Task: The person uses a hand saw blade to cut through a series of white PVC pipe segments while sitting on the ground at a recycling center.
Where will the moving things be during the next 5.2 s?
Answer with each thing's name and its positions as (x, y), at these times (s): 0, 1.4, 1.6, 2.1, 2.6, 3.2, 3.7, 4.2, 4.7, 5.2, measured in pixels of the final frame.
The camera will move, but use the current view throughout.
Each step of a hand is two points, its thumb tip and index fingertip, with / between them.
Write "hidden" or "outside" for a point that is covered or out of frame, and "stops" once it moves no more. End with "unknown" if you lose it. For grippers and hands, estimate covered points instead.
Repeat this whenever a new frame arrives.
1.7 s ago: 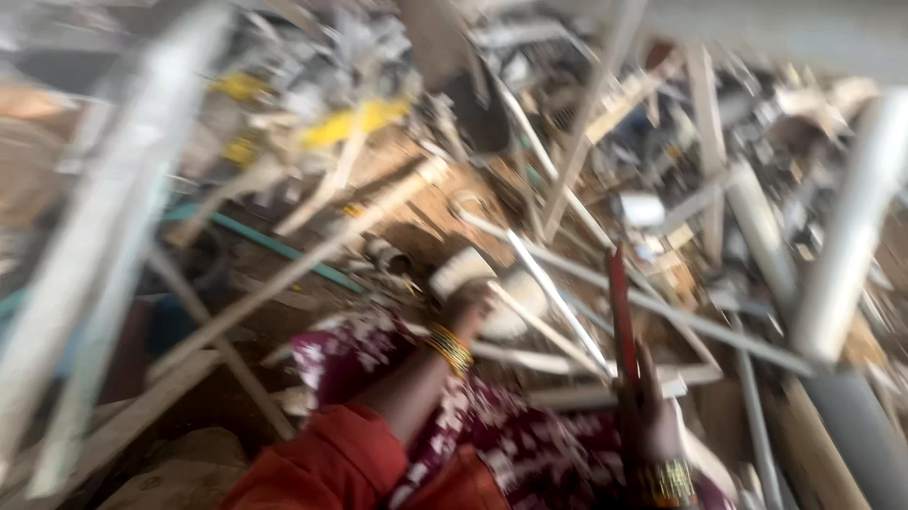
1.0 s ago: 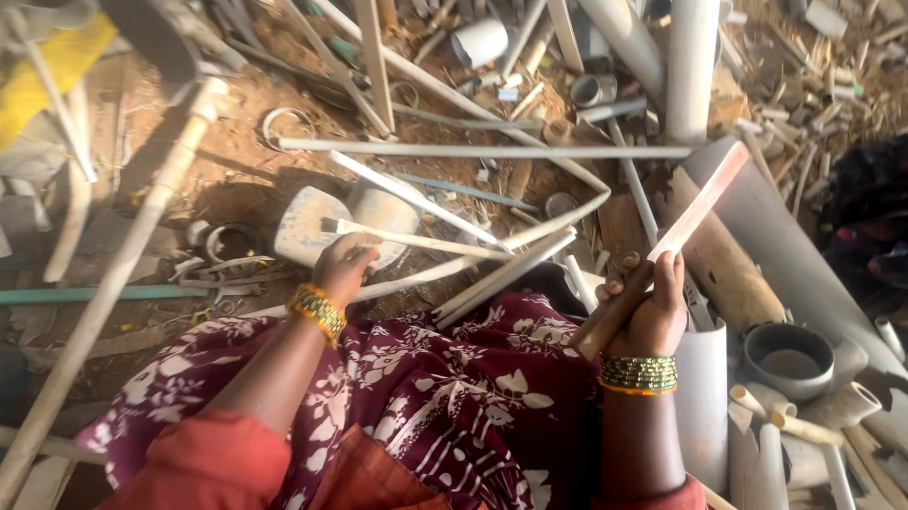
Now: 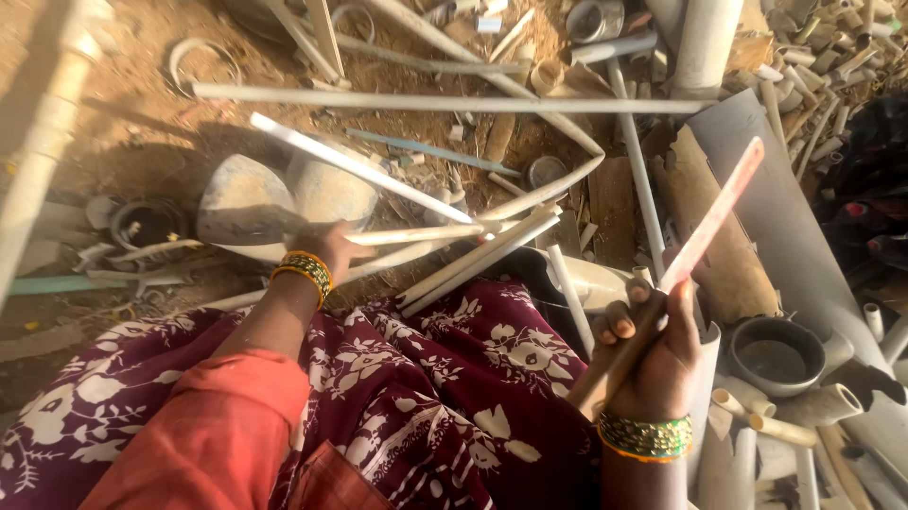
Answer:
red saw blade with dark handle: (670, 280) (415, 339) (477, 273) (506, 232) (433, 299) (440, 216) (437, 320) (413, 337) (535, 181) (524, 173)
cream PVC pipe segment: (397, 235) (382, 221) (436, 228) (418, 238) (418, 230) (407, 206) (353, 281) (333, 229) (437, 244) (438, 239)
left hand: (360, 255)/(355, 239) (350, 413)/(354, 322) (374, 389)/(374, 330) (346, 381)/(331, 337) (341, 379)/(331, 344) (348, 380)/(331, 308) (343, 422)/(334, 341) (324, 391)/(320, 334) (358, 357)/(335, 319) (361, 342)/(354, 311)
right hand: (690, 286)/(661, 283) (439, 358)/(399, 333) (494, 309)/(488, 290) (500, 288)/(488, 241) (473, 298)/(436, 272) (452, 266)/(449, 234) (453, 329)/(430, 305) (437, 340)/(399, 301) (524, 270)/(528, 227) (525, 248)/(521, 200)

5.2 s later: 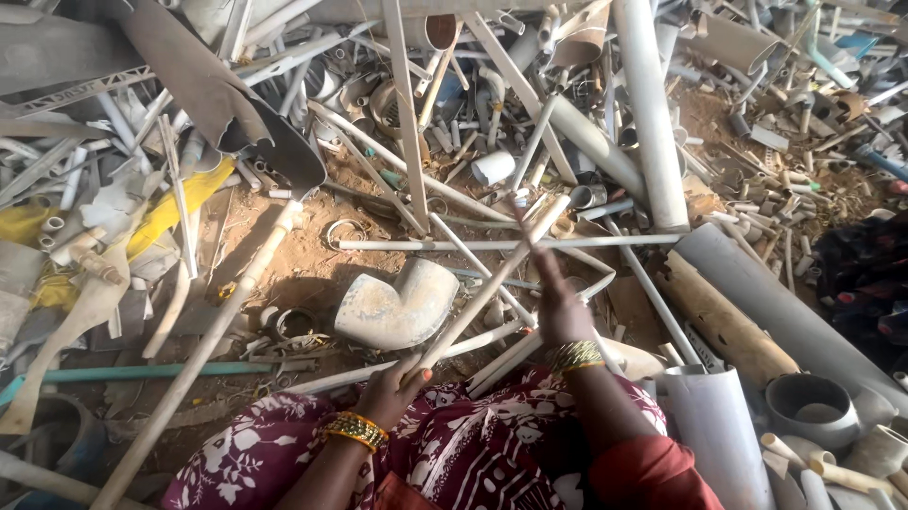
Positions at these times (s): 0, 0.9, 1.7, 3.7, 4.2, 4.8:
red saw blade with dark handle: (531, 244) (521, 282) (517, 298) (548, 251) (464, 263) (391, 383)
cream PVC pipe segment: (480, 300) (460, 294) (466, 299) hidden (422, 305) (427, 329)
left hand: (429, 372)/(421, 358) (415, 378)/(409, 344) (403, 382)/(406, 343) unknown
right hand: (539, 293)/(531, 260) (528, 307)/(514, 274) (513, 311)/(503, 294) (535, 304)/(527, 287) (495, 316)/(488, 285) (459, 378)/(439, 363)

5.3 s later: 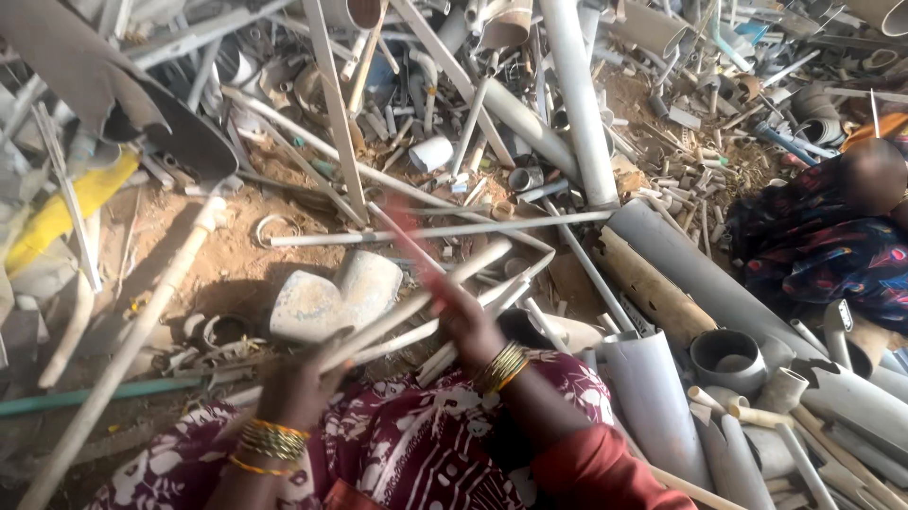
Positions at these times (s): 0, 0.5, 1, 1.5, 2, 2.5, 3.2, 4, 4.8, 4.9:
red saw blade with dark handle: (423, 262) (447, 292) (362, 344) (403, 351) (446, 285) (470, 260) (414, 306) (359, 336) (420, 331) (395, 351)
cream PVC pipe segment: (376, 326) (341, 332) (335, 331) (337, 320) (334, 325) (340, 339) (352, 325) (375, 306) (365, 320) (357, 327)
left hand: (346, 361)/(347, 326) (331, 351)/(324, 325) (328, 346)/(314, 331) (327, 343)/(312, 335) (327, 344)/(310, 340) (334, 348)/(317, 342) (349, 346)/(329, 333) (344, 344)/(337, 331) (348, 346)/(338, 336) (341, 349)/(331, 340)
right hand: (443, 302)/(436, 283) (452, 309)/(441, 300) (427, 340)/(405, 316) (428, 344)/(418, 332) (444, 322)/(432, 279) (454, 313)/(456, 271) (436, 331)/(428, 301) (422, 361)/(417, 337) (432, 333)/(420, 297) (418, 342)/(404, 317)

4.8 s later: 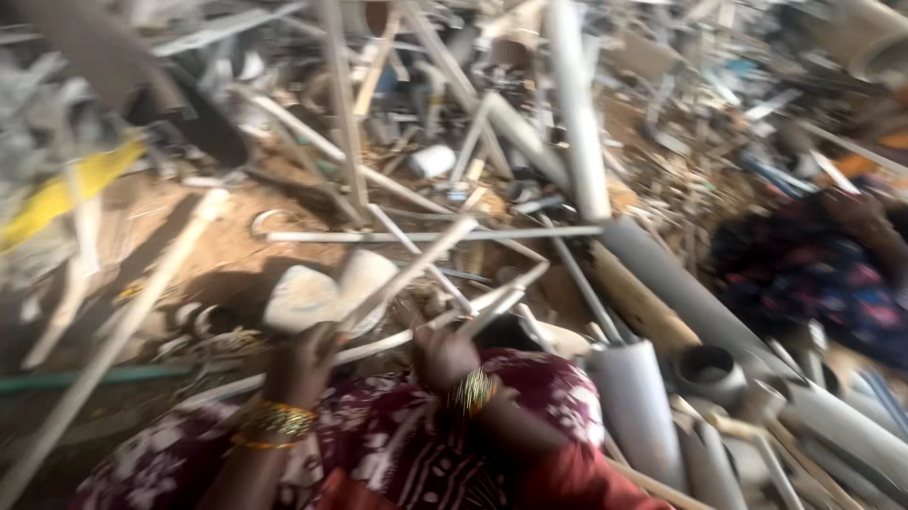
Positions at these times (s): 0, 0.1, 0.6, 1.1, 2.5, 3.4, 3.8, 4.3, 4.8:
red saw blade with dark handle: (414, 326) (389, 344) (397, 308) (432, 283) (447, 288) (367, 346) (398, 348) (399, 338) (363, 334)
right hand: (426, 329)/(417, 293) (412, 336)/(400, 312) (438, 323)/(433, 317) (435, 321)/(432, 290) (444, 328)/(447, 317) (420, 359)/(413, 338) (424, 329)/(426, 308) (432, 340)/(423, 310) (415, 336)/(411, 321)

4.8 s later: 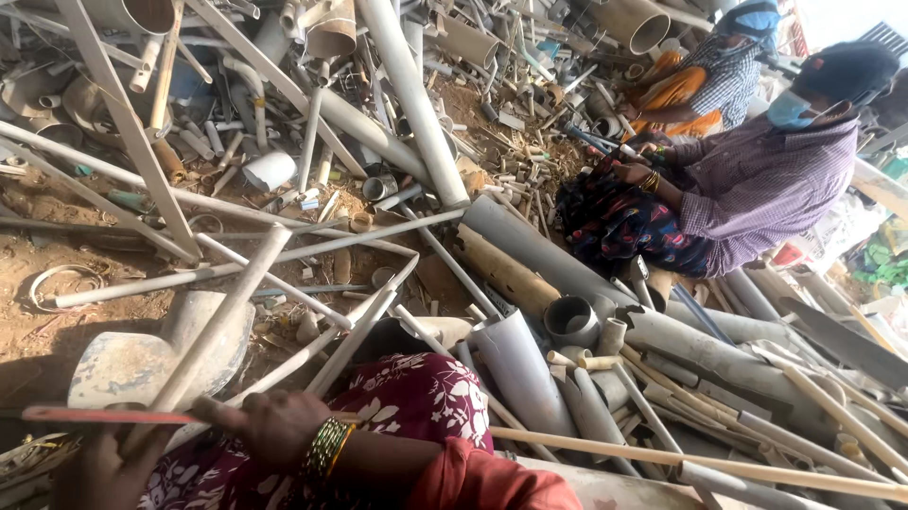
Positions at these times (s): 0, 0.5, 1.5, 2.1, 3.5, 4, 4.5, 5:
red saw blade with dark handle: (177, 418) (182, 418) (282, 297) (270, 335) (263, 341) (197, 416) (199, 409) (263, 321)
cream PVC pipe segment: (184, 375) (191, 380) (169, 387) (167, 398) (152, 393) (159, 404) (169, 401) (162, 392)
left hand: (168, 424)/(145, 416) (171, 428)/(149, 415) (160, 437)/(140, 433) (168, 436)/(147, 437) (151, 424)/(135, 424) (153, 436)/(134, 425) (155, 437)/(142, 426) (154, 431)/(147, 443)
right hand: (251, 397)/(244, 380) (256, 409)/(240, 381) (298, 338)/(279, 285) (288, 375)/(282, 346) (286, 353)/(264, 316) (264, 388)/(226, 366) (265, 386)/(223, 374) (273, 347)/(268, 341)

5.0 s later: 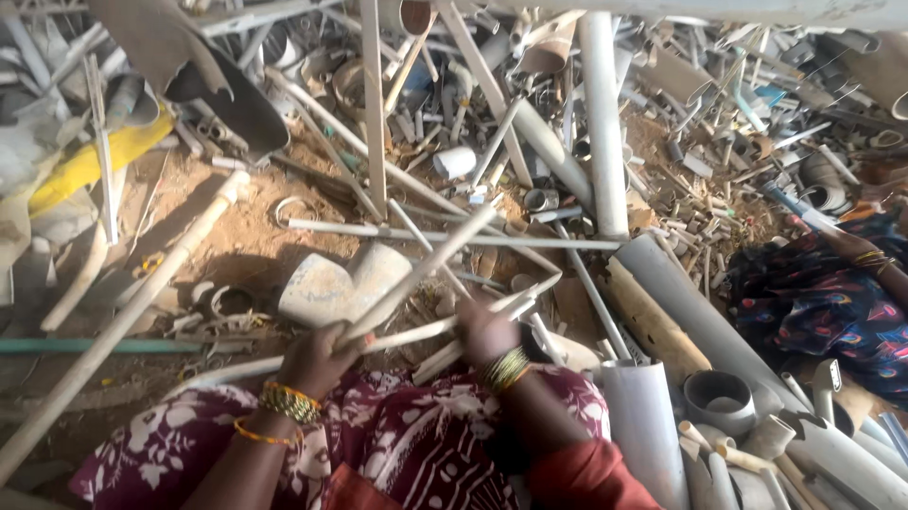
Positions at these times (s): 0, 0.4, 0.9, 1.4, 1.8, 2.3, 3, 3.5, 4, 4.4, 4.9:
red saw blade with dark handle: (457, 288) (516, 246) (475, 290) (422, 334) (511, 274) (559, 274) (503, 235) (510, 225) (447, 269) (436, 270) (456, 281)
cream PVC pipe segment: (377, 315) (332, 247) (291, 319) (287, 339) (364, 318) (418, 331) (390, 310) (375, 316) (369, 312) (377, 306) (382, 306)
left hand: (368, 340)/(356, 348) (329, 297)/(319, 280) (345, 289)/(347, 285) (340, 323)/(345, 316) (346, 328)/(358, 319) (428, 348)/(426, 304) (396, 313)/(385, 304) (393, 317)/(384, 296) (384, 313)/(377, 287) (385, 312)/(377, 286) (386, 316)/(373, 298)
right hand: (459, 312)/(454, 305) (502, 291)/(519, 252) (466, 304)/(466, 291) (443, 346)/(439, 303) (483, 275)/(516, 254) (531, 271)/(562, 257) (497, 268)/(507, 234) (503, 267)/(501, 231) (484, 275)/(469, 247) (469, 276)/(456, 253) (475, 286)/(451, 267)

